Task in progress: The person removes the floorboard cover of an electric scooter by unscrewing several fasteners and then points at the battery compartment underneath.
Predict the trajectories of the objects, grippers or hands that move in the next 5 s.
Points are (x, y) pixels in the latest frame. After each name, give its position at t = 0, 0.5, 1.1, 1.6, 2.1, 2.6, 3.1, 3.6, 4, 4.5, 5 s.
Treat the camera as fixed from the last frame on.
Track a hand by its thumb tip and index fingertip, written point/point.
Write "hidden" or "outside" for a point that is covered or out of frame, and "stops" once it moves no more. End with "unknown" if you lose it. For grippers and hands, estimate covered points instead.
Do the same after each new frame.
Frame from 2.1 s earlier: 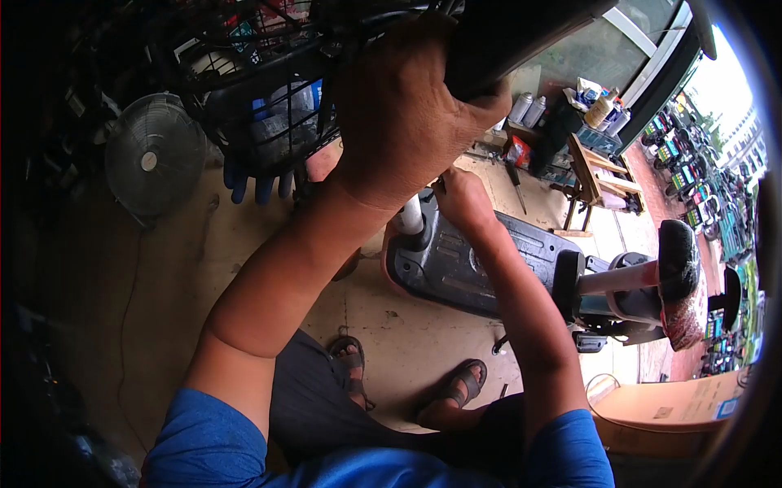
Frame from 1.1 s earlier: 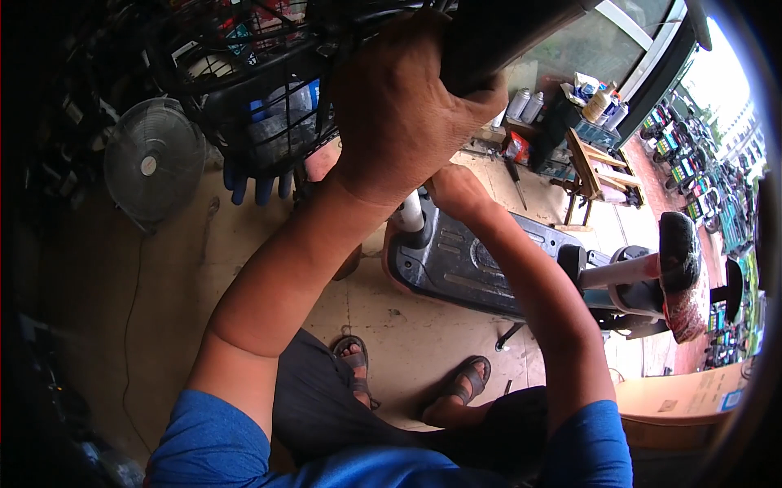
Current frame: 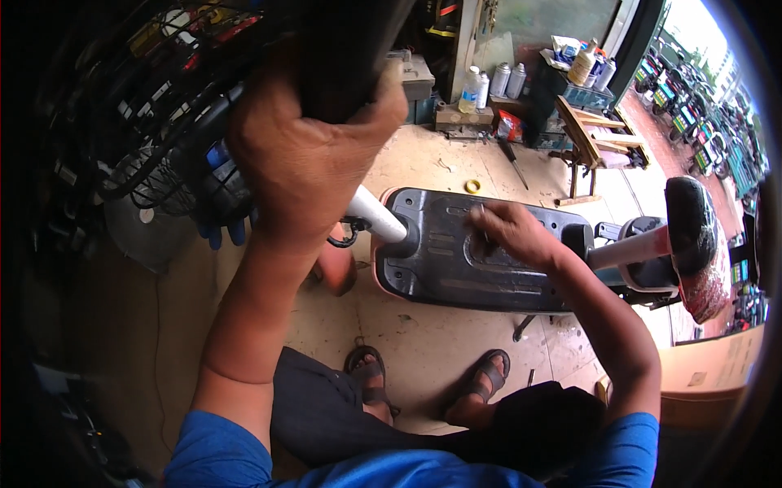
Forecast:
long-shaft screwdriver: hidden hidden hidden hidden (521, 395) (543, 417) (561, 435) (590, 372) (502, 272) (403, 267) (397, 264)
left hand: (392, 76)/(351, 66) (395, 70)/(355, 57) (402, 70)/(345, 38) (331, 48)/(325, 27) (438, 310)/(434, 313) (496, 369)/(497, 373) (524, 395)/(530, 395) (514, 351)/(532, 335) (469, 267)/(477, 252) (403, 270)/(403, 261) (397, 267)/(403, 258)
right hand: (473, 212)/(470, 231) (499, 377)/(493, 379) (534, 407)/(535, 405) (505, 407)/(507, 405) (515, 409)/(516, 404) (530, 428)/(532, 434) (555, 436)/(561, 434) (589, 396)/(599, 377) (542, 288)/(536, 252) (394, 264)/(387, 235) (396, 264)/(390, 240)

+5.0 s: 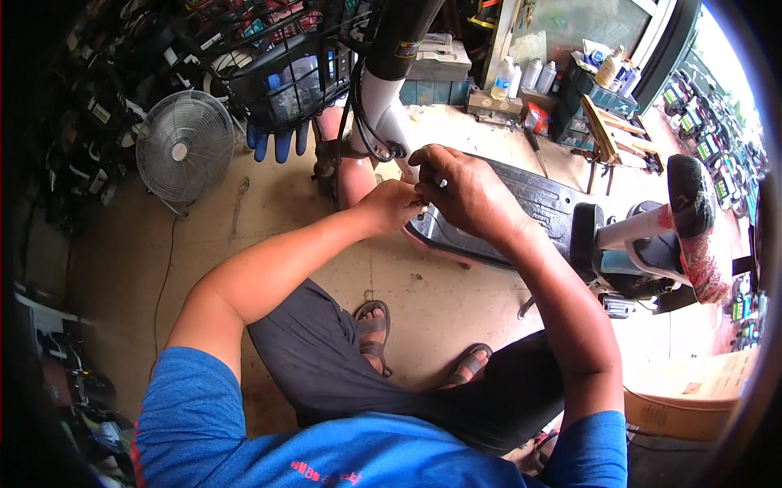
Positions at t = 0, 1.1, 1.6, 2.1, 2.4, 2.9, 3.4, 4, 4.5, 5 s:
left hand: (421, 210)/(427, 203) (422, 210)/(423, 203) (418, 204)/(423, 183) (429, 206)/(440, 181) (430, 208)/(453, 176) (423, 177)/(413, 146) (400, 167)/(391, 142) (394, 170)/(386, 149) (412, 179)/(401, 160) (397, 156)/(390, 138)
right hand: (425, 187)/(422, 166) (412, 190)/(434, 171) (415, 180)/(423, 169) (401, 193)/(404, 158) (381, 202)/(400, 146) (392, 177)/(406, 167) (377, 160)/(397, 175) (380, 168)/(406, 179) (378, 189)/(397, 191) (373, 162)/(398, 172)

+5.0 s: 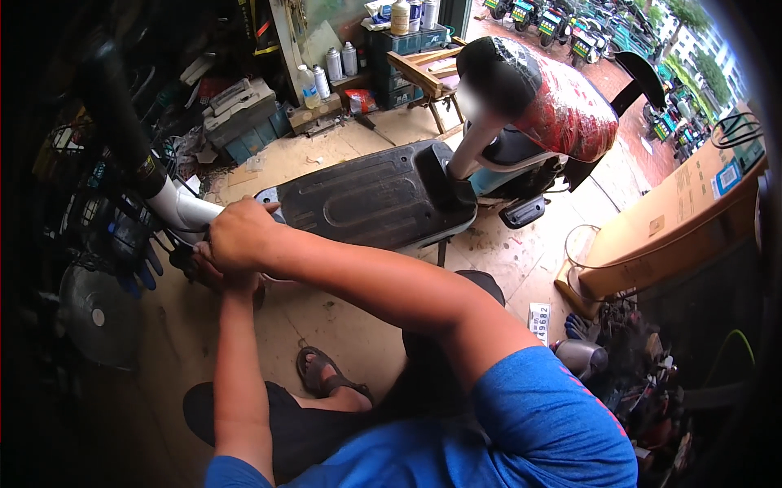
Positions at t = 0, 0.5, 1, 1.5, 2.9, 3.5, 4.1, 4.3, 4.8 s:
left hand: (230, 226)/(219, 214) (230, 207)/(224, 195) (226, 219)/(220, 208) (227, 222)/(221, 212) (231, 213)/(230, 207) (247, 221)/(247, 213) (228, 224)/(237, 211) (252, 209)/(252, 198) (284, 220)/(273, 200)
right hand: (203, 250)/(231, 242) (212, 242)/(241, 225) (210, 248)/(240, 234) (206, 253)/(240, 233) (199, 242)/(232, 225) (201, 233)/(231, 224) (202, 230)/(231, 215) (210, 237)/(246, 226) (212, 222)/(239, 215)

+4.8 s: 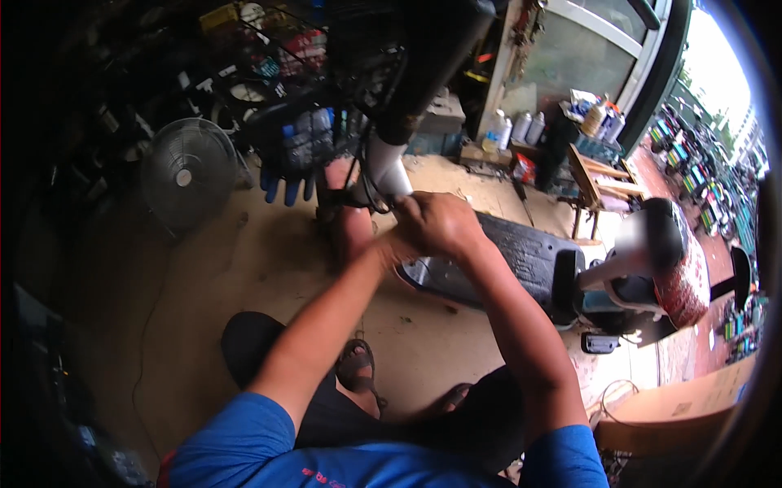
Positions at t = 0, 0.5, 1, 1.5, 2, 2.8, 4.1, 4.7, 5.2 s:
left hand: (445, 235)/(442, 212) (451, 222)/(440, 212) (458, 231)/(445, 220) (458, 235)/(453, 221) (462, 239)/(459, 220) (447, 238)/(443, 215) (425, 255)/(427, 244) (423, 247)/(418, 237) (425, 246)/(423, 236)
right hand: (402, 198)/(418, 207) (404, 194)/(424, 205) (412, 201)/(425, 212) (415, 200)/(434, 199) (429, 193)/(449, 167) (428, 195)/(444, 182) (417, 235)/(426, 228) (418, 229)/(428, 224) (420, 230)/(420, 224)

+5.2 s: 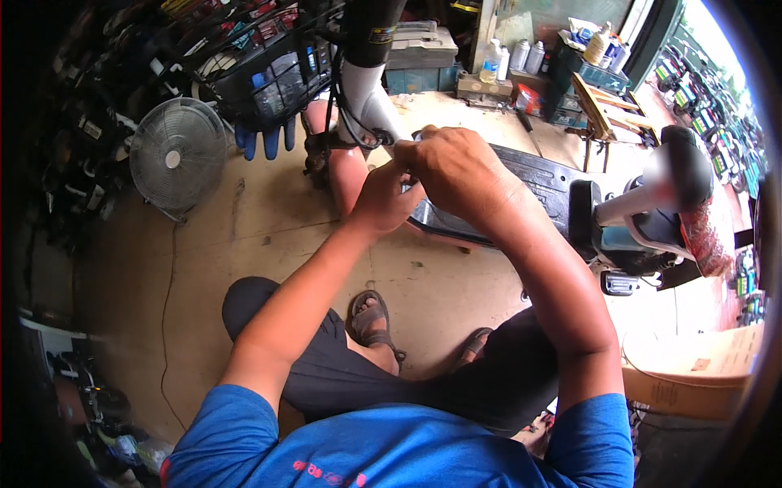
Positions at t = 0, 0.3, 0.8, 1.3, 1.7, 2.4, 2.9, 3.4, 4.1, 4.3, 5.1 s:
left hand: (424, 182)/(421, 172) (419, 171)/(410, 147) (427, 172)/(422, 154) (414, 200)/(412, 192) (414, 198)/(412, 194) (418, 187)/(416, 182) (417, 182)/(412, 162) (412, 187)/(410, 188) (414, 196)/(419, 189) (413, 198)/(418, 192) (415, 189)/(417, 182)
right hand: (414, 164)/(413, 157) (407, 166)/(412, 162) (407, 168)/(411, 160) (420, 176)/(421, 154) (414, 169)/(415, 157) (402, 174)/(409, 162) (405, 175)/(401, 160) (405, 173)/(404, 155) (427, 169)/(428, 155) (426, 168)/(429, 155) (404, 177)/(402, 162)

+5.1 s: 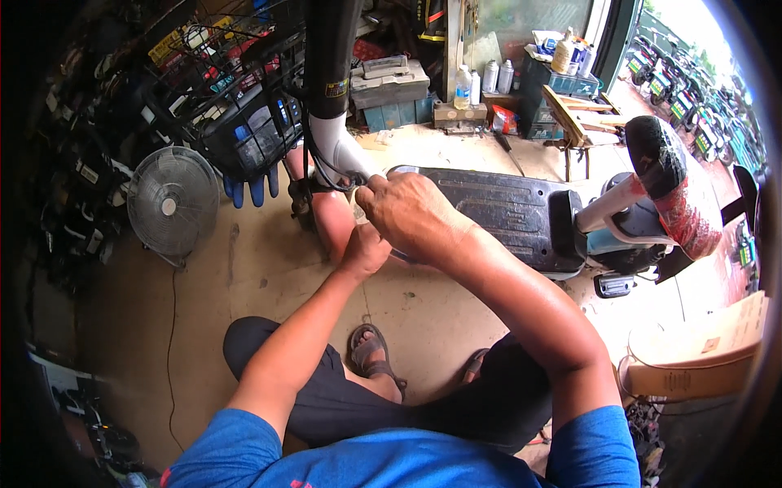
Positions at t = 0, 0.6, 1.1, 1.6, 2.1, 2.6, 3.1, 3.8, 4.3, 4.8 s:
long-shaft screwdriver: hidden hidden hidden hidden hidden (392, 225) (400, 214) (407, 221) (401, 220) (398, 223)
left hand: (395, 223)/(396, 216) (395, 228)/(395, 223) (396, 229)/(396, 223) (393, 230)/(392, 228) (392, 229)/(391, 225) (395, 228)/(396, 225) (406, 221)/(401, 219) (409, 230)/(412, 223) (403, 230)/(401, 226) (400, 234)/(404, 229)
right hand: (378, 214)/(375, 199) (386, 214)/(384, 200) (388, 210)/(385, 201) (390, 211)/(384, 193) (384, 208)/(380, 195) (397, 210)/(392, 198) (403, 197)/(394, 183) (414, 215)/(422, 195) (404, 213)/(415, 194) (403, 217)/(413, 198)

